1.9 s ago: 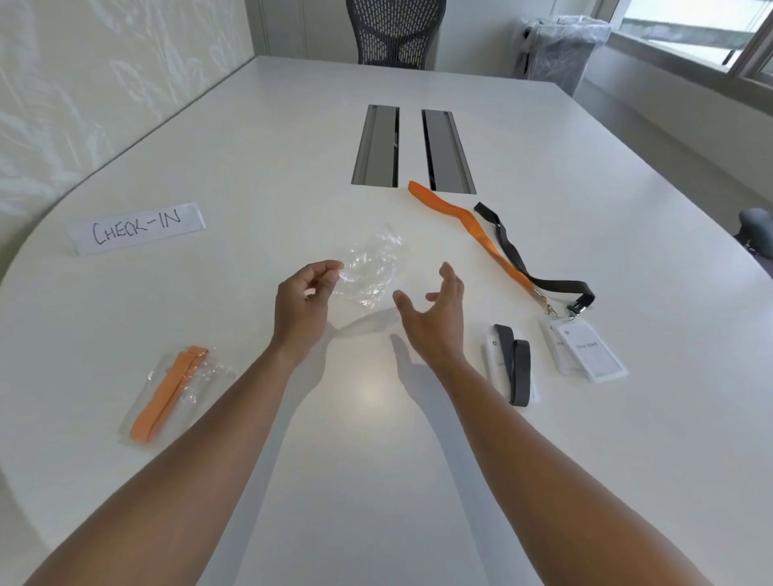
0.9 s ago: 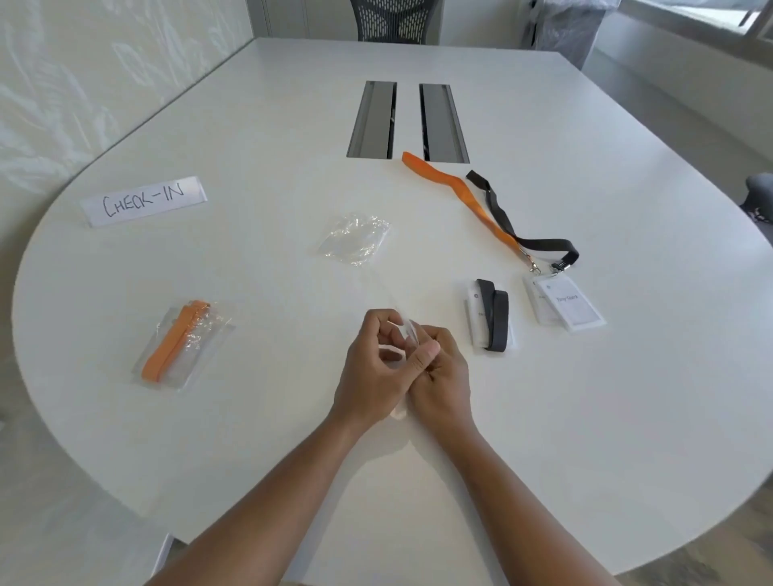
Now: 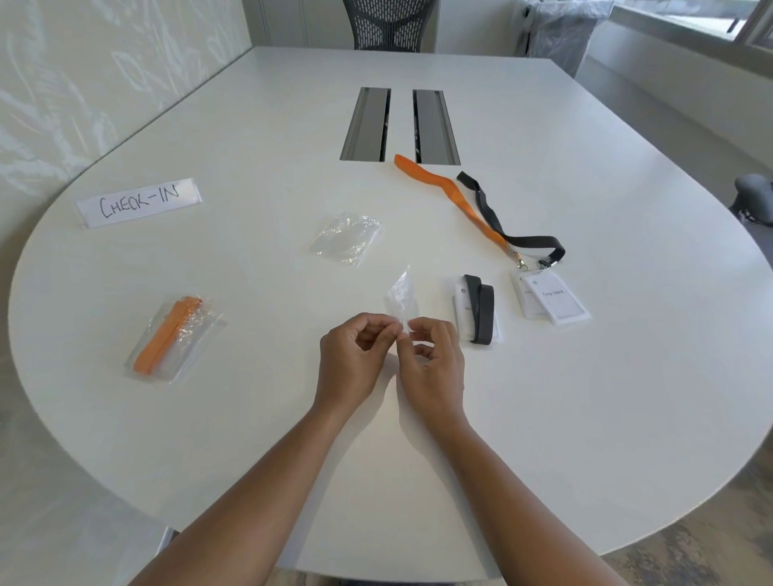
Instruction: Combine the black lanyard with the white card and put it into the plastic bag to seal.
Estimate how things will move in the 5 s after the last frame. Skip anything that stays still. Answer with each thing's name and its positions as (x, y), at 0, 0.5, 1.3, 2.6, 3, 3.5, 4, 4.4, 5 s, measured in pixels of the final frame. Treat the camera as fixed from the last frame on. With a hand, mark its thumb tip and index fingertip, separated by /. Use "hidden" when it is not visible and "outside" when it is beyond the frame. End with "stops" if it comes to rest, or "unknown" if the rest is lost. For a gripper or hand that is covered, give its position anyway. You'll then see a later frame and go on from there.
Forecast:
clear plastic bag: (401, 300) (389, 305) (381, 300) (406, 329) (405, 332) (398, 335) (396, 327) (408, 315) (432, 306)
black lanyard with white card: (478, 309) (478, 309) (478, 309) (475, 310) (467, 310) (447, 318) (451, 298) (427, 299) (437, 288)
left hand: (393, 329)/(396, 325) (405, 336)/(404, 339) (407, 326)/(403, 335) (433, 359)/(422, 299) (431, 364)/(418, 305) (427, 362)/(411, 305) (424, 351)/(399, 294) (441, 337)/(408, 277) (420, 278)/(424, 277)
right hand: (406, 335)/(408, 326) (408, 326)/(401, 334) (403, 339)/(414, 302) (495, 300)/(480, 272) (473, 312)/(473, 275) (453, 314)/(467, 296) (466, 282)/(475, 269) (444, 286)/(456, 274) (437, 262)/(447, 235)

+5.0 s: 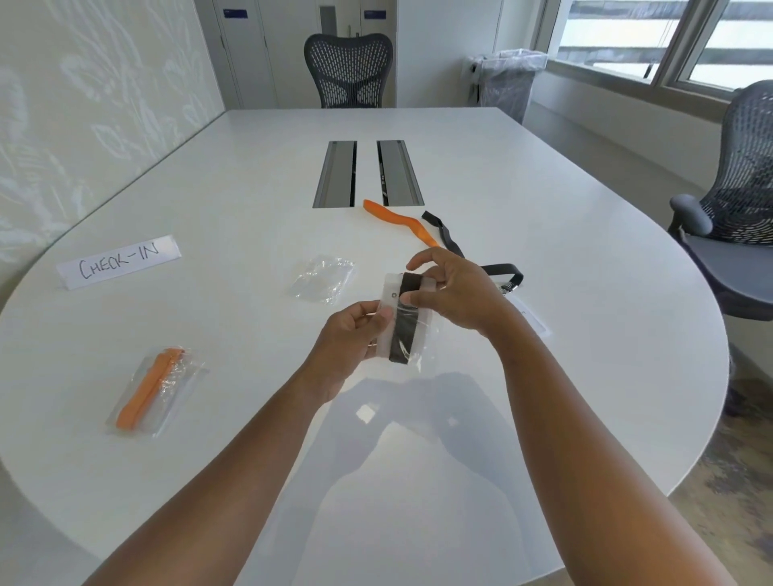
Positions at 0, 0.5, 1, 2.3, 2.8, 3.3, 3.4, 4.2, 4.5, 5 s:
clear plastic bag: (403, 336) (397, 330) (389, 318) (396, 337) (390, 350) (388, 356) (387, 356) (380, 351) (387, 350) (386, 354)
black lanyard with white card: (406, 319) (396, 325) (390, 318) (394, 336) (388, 349) (386, 354) (385, 354) (378, 350) (385, 349) (384, 353)
left hand: (390, 311)/(395, 310) (381, 293)/(382, 291) (368, 288)/(373, 291) (365, 308)/(367, 310) (365, 316)/(368, 318) (363, 315)/(367, 318) (362, 317)/(365, 319) (357, 314)/(354, 315) (360, 316)/(357, 316) (358, 322)/(356, 319)
right hand: (403, 296)/(410, 271) (397, 275)/(404, 286) (409, 294)/(409, 292) (436, 313)/(421, 295) (401, 317)/(387, 309) (397, 319)/(379, 312) (397, 320)/(379, 313) (413, 317)/(406, 302) stops

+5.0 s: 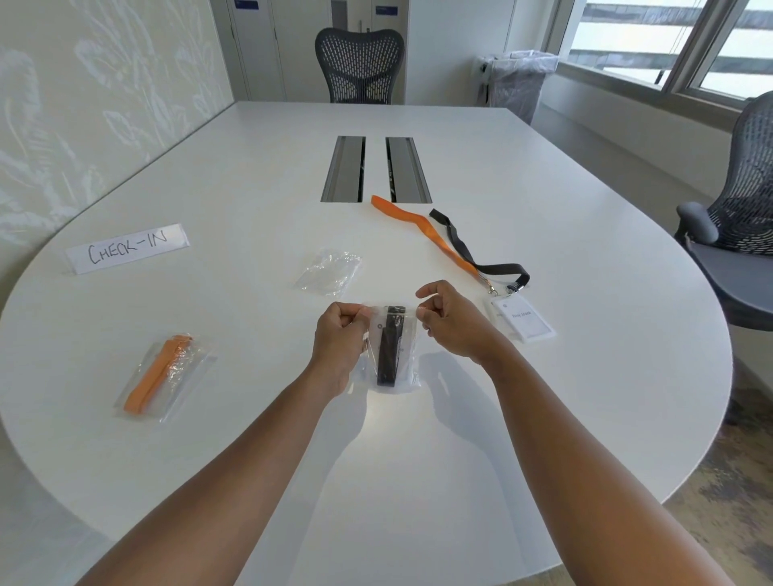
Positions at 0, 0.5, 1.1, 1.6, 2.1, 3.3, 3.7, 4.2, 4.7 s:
clear plastic bag: (393, 348) (396, 351) (399, 357) (396, 355) (400, 349) (405, 354) (405, 352) (406, 355) (363, 322)
black lanyard with white card: (391, 347) (395, 350) (397, 356) (394, 354) (398, 348) (405, 353) (405, 351) (404, 354) (361, 320)
left hand: (365, 316)/(364, 312) (371, 321)/(371, 302) (375, 322)/(370, 301) (371, 312)/(369, 301) (383, 311)/(387, 309) (392, 321)/(397, 307) (393, 317)/(391, 305) (383, 320)/(388, 325) (336, 282)/(349, 311)
right hand: (420, 308)/(417, 297) (430, 309)/(410, 307) (438, 320)/(399, 312) (425, 313)/(406, 302) (419, 308)/(416, 298) (416, 318)/(426, 302) (423, 318)/(432, 307) (424, 322)/(442, 315) (393, 291)/(398, 291)

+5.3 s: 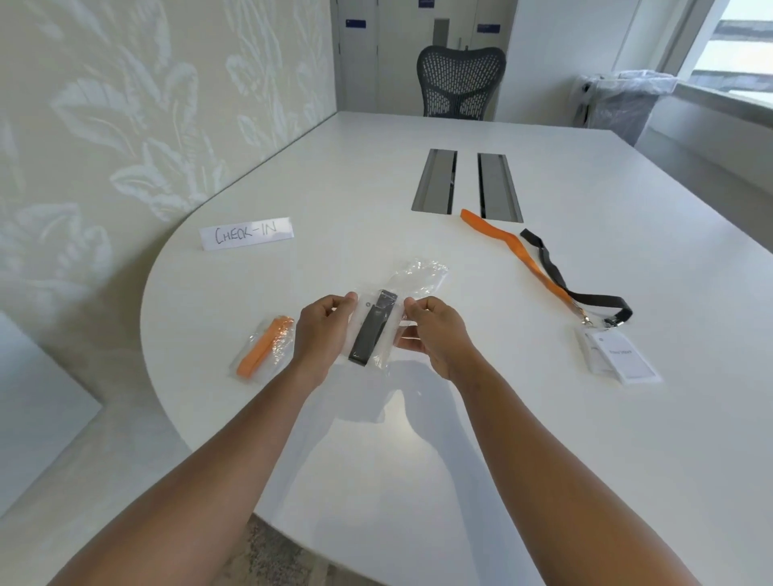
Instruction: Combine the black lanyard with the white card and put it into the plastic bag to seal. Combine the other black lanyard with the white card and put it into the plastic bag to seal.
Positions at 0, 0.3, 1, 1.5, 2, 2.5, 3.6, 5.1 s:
clear plastic bag: (376, 329) (345, 328) (293, 364) (301, 365) stops
black lanyard with white card: (373, 327) (343, 328) (291, 363) stops
black lanyard with white card: (610, 320) (610, 320) (610, 320) (610, 320) (610, 320) (614, 320) (574, 301) (520, 258)
left hand: (351, 293)/(352, 317) (321, 287)/(329, 310) (282, 320)/(280, 331) (310, 301)/(306, 302) (447, 301)/(443, 301) (571, 332)/(563, 329) (582, 288)/(587, 295) (508, 250)/(518, 251)
right hand: (408, 301)/(408, 315) (382, 300)/(380, 314) (327, 336)/(336, 350) (349, 323)/(361, 334) (483, 311)/(490, 318) (608, 344)/(624, 342) (593, 299)/(591, 298) (573, 216)/(554, 224)

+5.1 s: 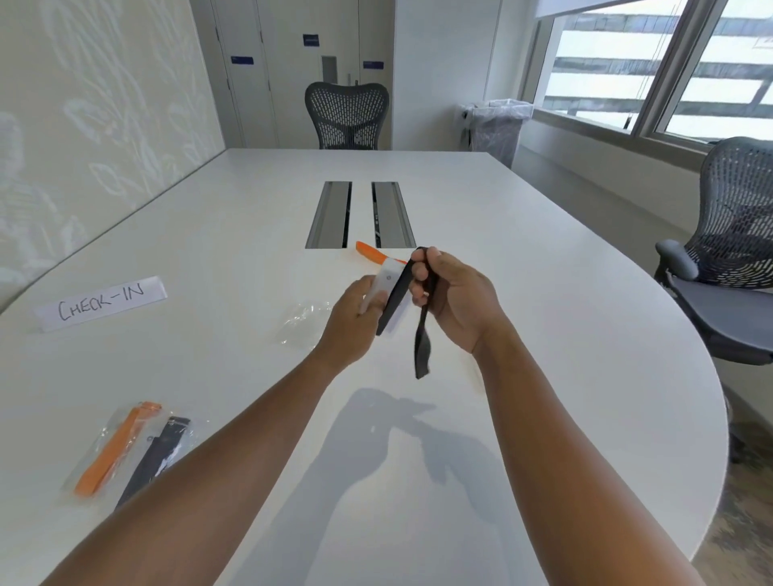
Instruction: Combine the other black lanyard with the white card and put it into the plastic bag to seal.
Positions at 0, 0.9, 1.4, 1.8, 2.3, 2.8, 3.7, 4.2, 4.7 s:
black lanyard with white card: (397, 294) (401, 320) (375, 301) (386, 330) (421, 381) (447, 385) (453, 377) (446, 379) (447, 381)
left hand: (381, 290)/(392, 288) (387, 306)/(398, 304) (362, 291)/(366, 296) (374, 324)/(378, 330) (420, 368)/(423, 385) (450, 392)/(449, 385) (440, 378)/(434, 369) (434, 377)/(418, 364) (368, 349)/(372, 349)
right hand: (428, 252)/(411, 263) (412, 325)/(400, 325) (387, 356)/(383, 368) (405, 332)/(399, 338) (428, 364)/(421, 375) (466, 368)/(464, 371) (457, 375)/(456, 358) (450, 378)/(448, 368) (397, 343)/(406, 332)

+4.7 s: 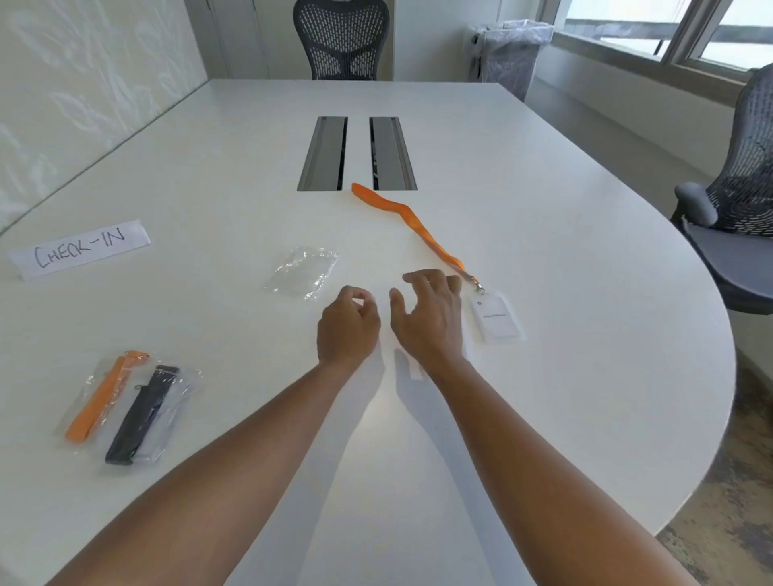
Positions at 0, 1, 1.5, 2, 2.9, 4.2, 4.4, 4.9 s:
clear plastic bag: (303, 272) (304, 268) (307, 261) (322, 267) (385, 320) (382, 349) (381, 357) (383, 356)
left hand: (365, 297)/(369, 298) (277, 274)/(272, 272) (278, 263)/(277, 263) (292, 254)/(283, 238) (376, 345)/(378, 332) (388, 377)/(380, 382) (382, 372)/(375, 378) (378, 372)/(373, 376)
right hand: (395, 291)/(405, 279) (310, 305)/(318, 302) (312, 292)/(339, 255) (359, 266)/(354, 266) (391, 349)/(380, 333) (404, 360)/(397, 385) (404, 366)/(401, 377) (381, 378)/(406, 367)

